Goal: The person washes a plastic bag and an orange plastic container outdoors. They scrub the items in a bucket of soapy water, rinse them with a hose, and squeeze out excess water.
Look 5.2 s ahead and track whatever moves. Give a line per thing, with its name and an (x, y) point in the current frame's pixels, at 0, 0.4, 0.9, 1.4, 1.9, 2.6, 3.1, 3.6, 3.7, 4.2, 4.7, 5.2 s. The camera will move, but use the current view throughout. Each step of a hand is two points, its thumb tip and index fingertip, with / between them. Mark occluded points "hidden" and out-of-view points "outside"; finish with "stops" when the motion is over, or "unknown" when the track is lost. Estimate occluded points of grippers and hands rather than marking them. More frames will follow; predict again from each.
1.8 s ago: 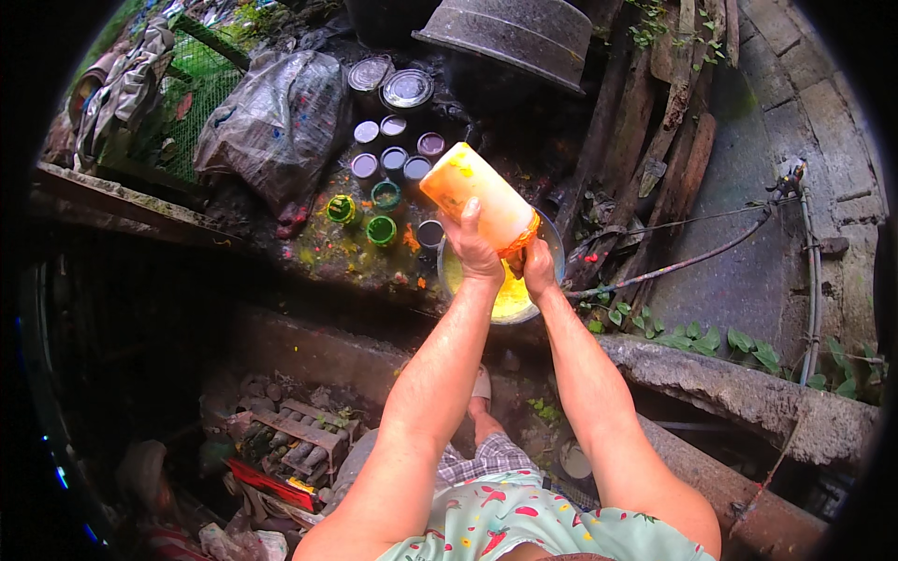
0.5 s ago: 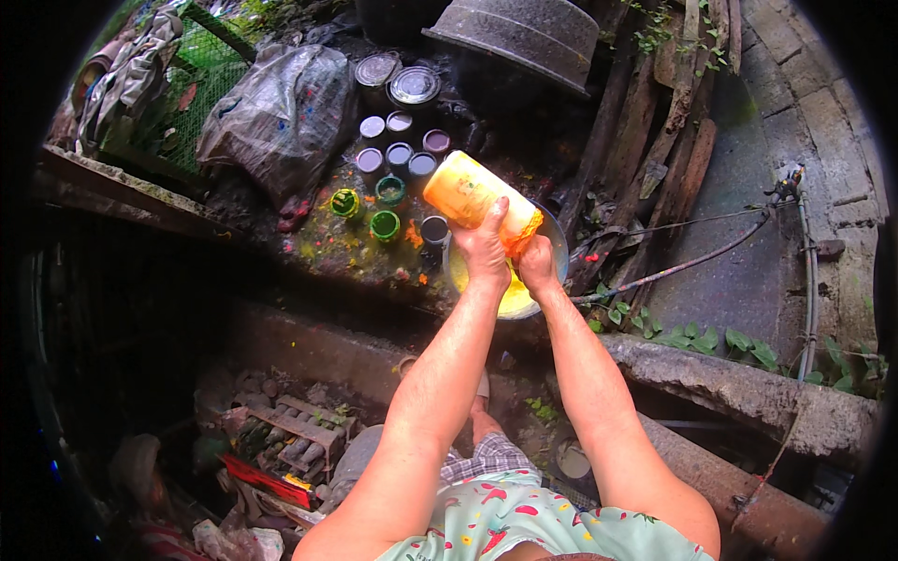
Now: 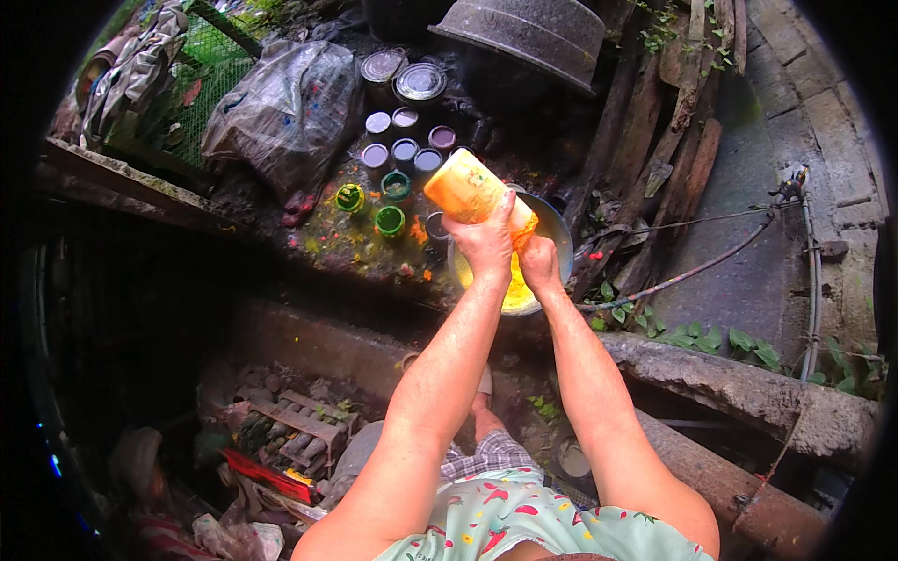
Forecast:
orange-stained plastic jar: (480, 201) (475, 200) (481, 204) (475, 199) (482, 196) (491, 194) (489, 197) (469, 188) (462, 183) (464, 188) (457, 193) (453, 204)
paint-spattered water hose: (692, 269) (693, 268) (691, 272) (692, 270) (693, 266) (698, 265) (695, 260) (697, 259) (693, 256) (699, 276) (700, 289) (700, 288)
left hand: (510, 196)/(455, 200) (506, 196)/(449, 200) (509, 197)/(456, 202) (501, 195)/(451, 196) (507, 193)/(457, 194) (516, 195)/(466, 188) (516, 192)/(469, 197) (458, 184)/(463, 182) (445, 179)/(464, 176) (430, 180)/(474, 173) (436, 195)/(456, 179) (435, 214)/(450, 192)
right hand: (525, 229)/(516, 241) (527, 236)/(521, 256) (531, 237)/(524, 256) (526, 231)/(519, 249) (532, 232)/(524, 251) (527, 234)/(521, 249) (527, 237)/(521, 253) (514, 245)/(503, 247) (505, 254)/(497, 241) (491, 255)/(491, 240) (487, 233)/(490, 229) (486, 238)/(489, 236)

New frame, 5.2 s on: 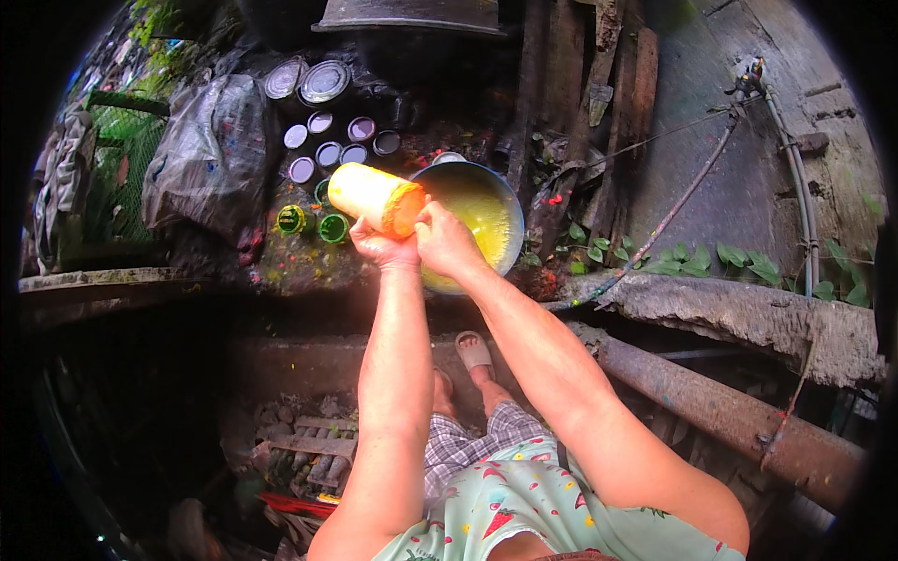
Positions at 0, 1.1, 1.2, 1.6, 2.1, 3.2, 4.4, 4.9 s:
orange-stained plastic jar: (377, 199) (389, 230) (389, 233) (383, 228) (367, 207) (427, 204) (424, 235) (436, 222)
paint-spattered water hose: (669, 216) (660, 206) (659, 203) (650, 197) (642, 190) (652, 205) (642, 209) (650, 216)
left hand: (360, 217)/(372, 187) (389, 218)/(392, 213) (388, 219)/(393, 215) (395, 216)/(383, 217) (381, 203)/(354, 195) (419, 236)/(427, 220) (408, 229)/(410, 224) (410, 206)/(412, 208)
right hand: (417, 225)/(421, 221) (437, 246)/(438, 216) (438, 247)/(438, 216) (428, 237)/(427, 217) (419, 204)/(428, 199) (445, 217)/(458, 188) (435, 270)/(453, 223) (458, 254)/(471, 208)

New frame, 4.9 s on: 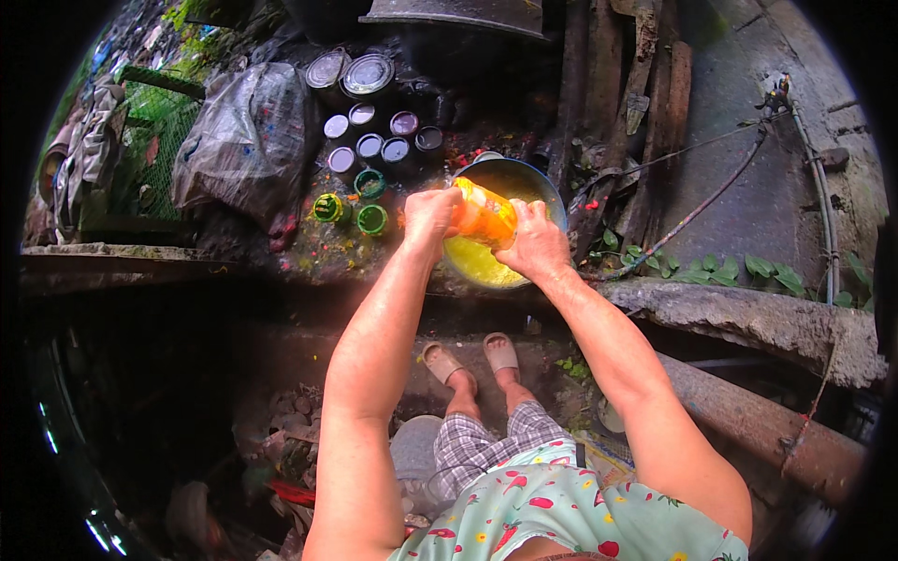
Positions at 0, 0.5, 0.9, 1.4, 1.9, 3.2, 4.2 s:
orange-stained plastic jar: (483, 215) (484, 209) (481, 211) (491, 212) (481, 201) (461, 215) (476, 221)
paint-spattered water hose: (688, 220) (686, 217) (685, 215) (685, 209) (684, 209) (686, 221) (717, 226)
left hand: (459, 196)/(460, 199) (454, 205)/(459, 200) (457, 200)/(460, 197) (464, 220)/(467, 216) (460, 185)/(461, 196) (441, 217)/(445, 215) (472, 224)/(477, 215)
right hand: (502, 248)/(517, 204) (501, 245)/(516, 200) (499, 244)/(513, 198) (507, 250)/(506, 202) (497, 234)/(515, 185) (480, 256)/(499, 200) (480, 263)/(504, 219)

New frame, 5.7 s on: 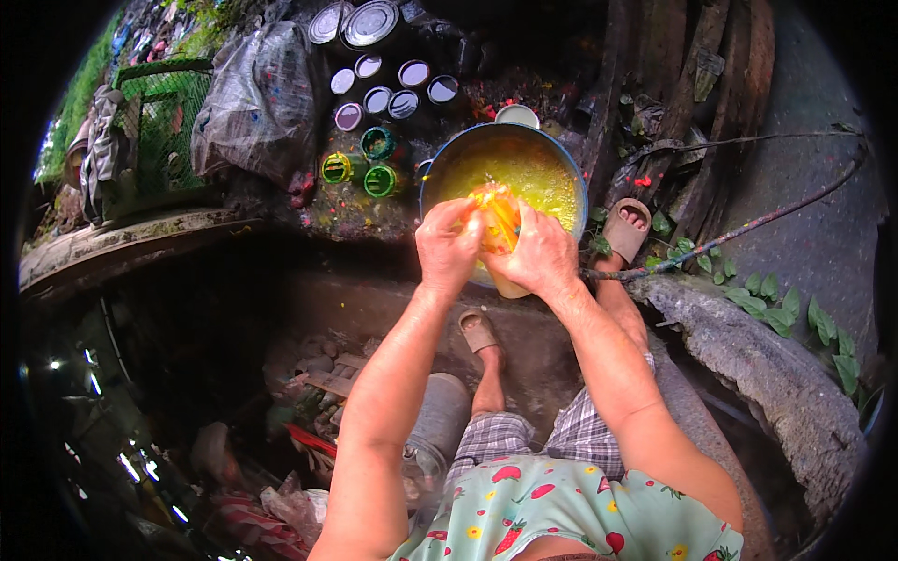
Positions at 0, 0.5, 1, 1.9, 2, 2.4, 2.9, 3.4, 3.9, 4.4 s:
orange-stained plastic jar: (500, 233) (496, 234) (497, 235) (490, 223) (491, 220) (476, 236) (476, 241) (472, 243) stops
paint-spattered water hose: (754, 224) (742, 221) (740, 215) (736, 201) (737, 199) (737, 204) (738, 205) (736, 202) (737, 201) (729, 201)
orange scrap of plastic bag: (487, 205) (472, 212) (440, 210) hidden hidden hidden hidden hidden hidden hidden
left hand: (479, 211)/(471, 199) (457, 223)/(453, 217) (435, 224)/(431, 201) (454, 174)/(464, 185) (457, 170)/(467, 181) (468, 205)/(474, 188) (469, 216)/(463, 206) (464, 223)/(454, 210) (453, 227)/(440, 230) (442, 234)/(435, 224)
right hand: (489, 254)/(525, 208) (492, 258)/(523, 199) (493, 255)/(521, 194) (489, 256)/(515, 184) (491, 254)/(515, 181) (485, 269)/(498, 201) (486, 274)/(496, 206) (481, 272)/(492, 208) (481, 272)/(487, 209) (481, 275)/(483, 215)

